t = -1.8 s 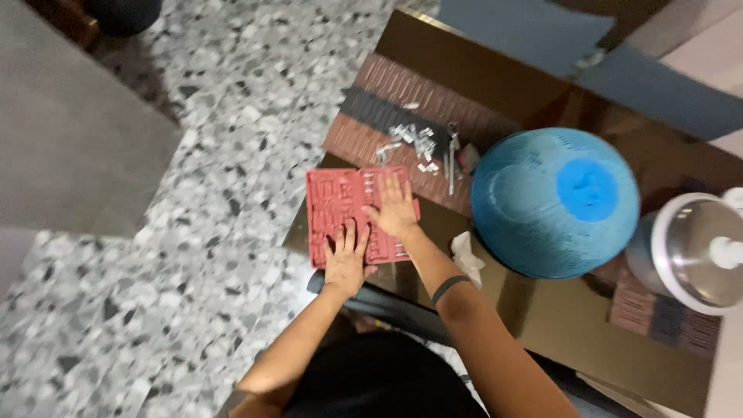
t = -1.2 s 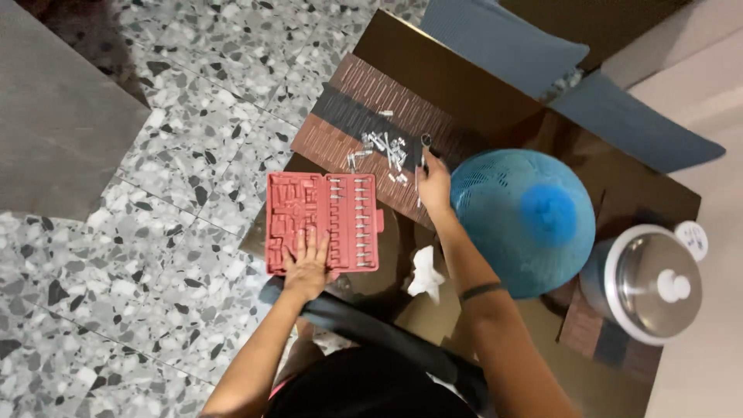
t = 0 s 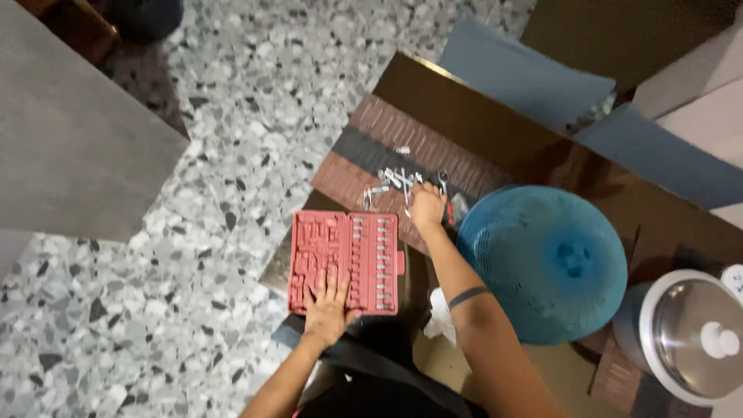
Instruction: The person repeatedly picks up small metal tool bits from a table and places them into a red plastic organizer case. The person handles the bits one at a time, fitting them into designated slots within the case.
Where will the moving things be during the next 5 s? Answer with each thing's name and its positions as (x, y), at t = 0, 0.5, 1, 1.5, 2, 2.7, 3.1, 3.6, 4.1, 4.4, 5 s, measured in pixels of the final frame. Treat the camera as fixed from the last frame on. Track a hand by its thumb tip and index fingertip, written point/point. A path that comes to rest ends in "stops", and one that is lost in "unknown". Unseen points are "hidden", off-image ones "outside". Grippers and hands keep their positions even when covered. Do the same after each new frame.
small silver socket bit: hidden hidden (396, 213) (360, 243) (356, 247) (360, 252) (358, 257) (369, 239) (360, 241) stops
left hand: (362, 311)/(346, 273) (362, 312)/(346, 272) (359, 311)/(345, 272) (352, 261)/(351, 258) (350, 245)/(354, 249) (355, 253)/(358, 254) (355, 255)/(359, 260) (360, 304)/(343, 257) stops
right hand: (409, 199)/(411, 193) (404, 204)/(407, 195) (399, 208)/(401, 201) (362, 242)/(360, 236) (367, 244)/(364, 240) (364, 253)/(364, 248) (357, 265)/(354, 256) (368, 244)/(367, 239) (361, 249)/(359, 245) (366, 260)/(356, 244) (380, 260)/(368, 230)

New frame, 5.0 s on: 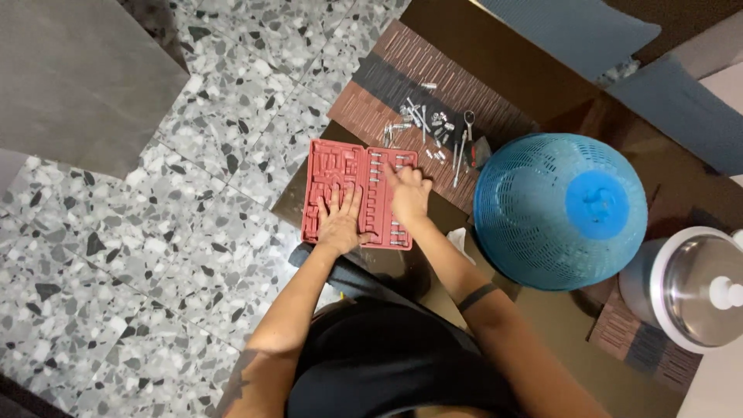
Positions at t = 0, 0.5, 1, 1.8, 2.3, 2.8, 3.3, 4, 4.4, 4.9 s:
small silver socket bit: hidden hidden hidden hidden hidden hidden hidden (403, 135) (376, 196) (359, 208)
right hand: (395, 200)/(385, 167) (384, 188)/(372, 169) (385, 187)/(373, 164) (383, 179)/(373, 156) (380, 190)/(374, 158) (385, 184)/(373, 160) (394, 138)/(392, 117) (394, 143)/(398, 134) (380, 204)/(368, 191) (363, 209)/(358, 200)

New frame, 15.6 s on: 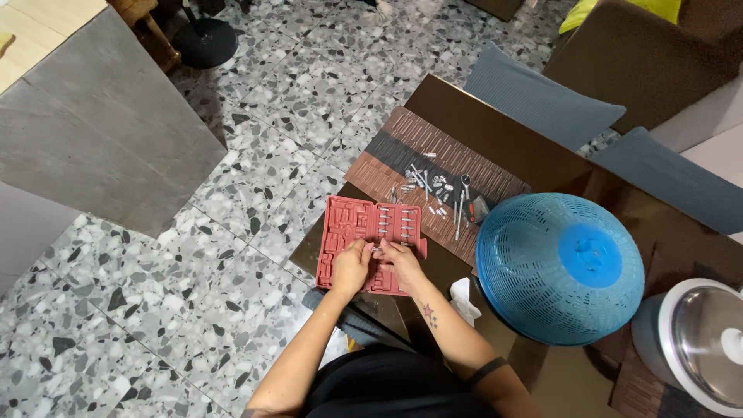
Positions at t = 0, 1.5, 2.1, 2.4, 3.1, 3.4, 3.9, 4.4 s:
small silver socket bit: (376, 247) (377, 245) (378, 245) (380, 246) (380, 247) (380, 247) (383, 245) (392, 241)
left hand: (370, 244)/(369, 252) (372, 242)/(373, 254) (375, 246)/(373, 256) (379, 247)/(373, 256) (382, 250)/(374, 259) (381, 248)/(374, 258) (382, 246)/(380, 252) (394, 246)/(392, 243)
right hand: (380, 239)/(377, 246) (379, 238)/(374, 243) (378, 243)/(373, 245) (381, 246)/(379, 254) (380, 250)/(382, 256) (382, 248)/(379, 252) (384, 240)/(381, 248) (391, 243)/(392, 241)

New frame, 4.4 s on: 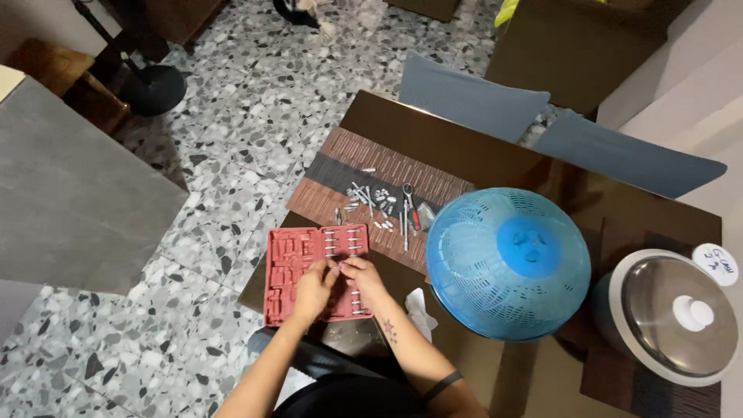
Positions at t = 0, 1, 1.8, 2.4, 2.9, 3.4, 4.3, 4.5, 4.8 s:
left hand: (337, 271)/(335, 268) (327, 262)/(328, 269) (329, 308)/(309, 275) stops
right hand: (338, 266)/(339, 264) (330, 270)/(332, 263) (342, 262)/(342, 257) (336, 267)/(331, 264) (339, 277)/(328, 261) (346, 286)/(335, 253) (338, 292)/(323, 263) (338, 291)/(323, 261) (334, 301)/(325, 261)

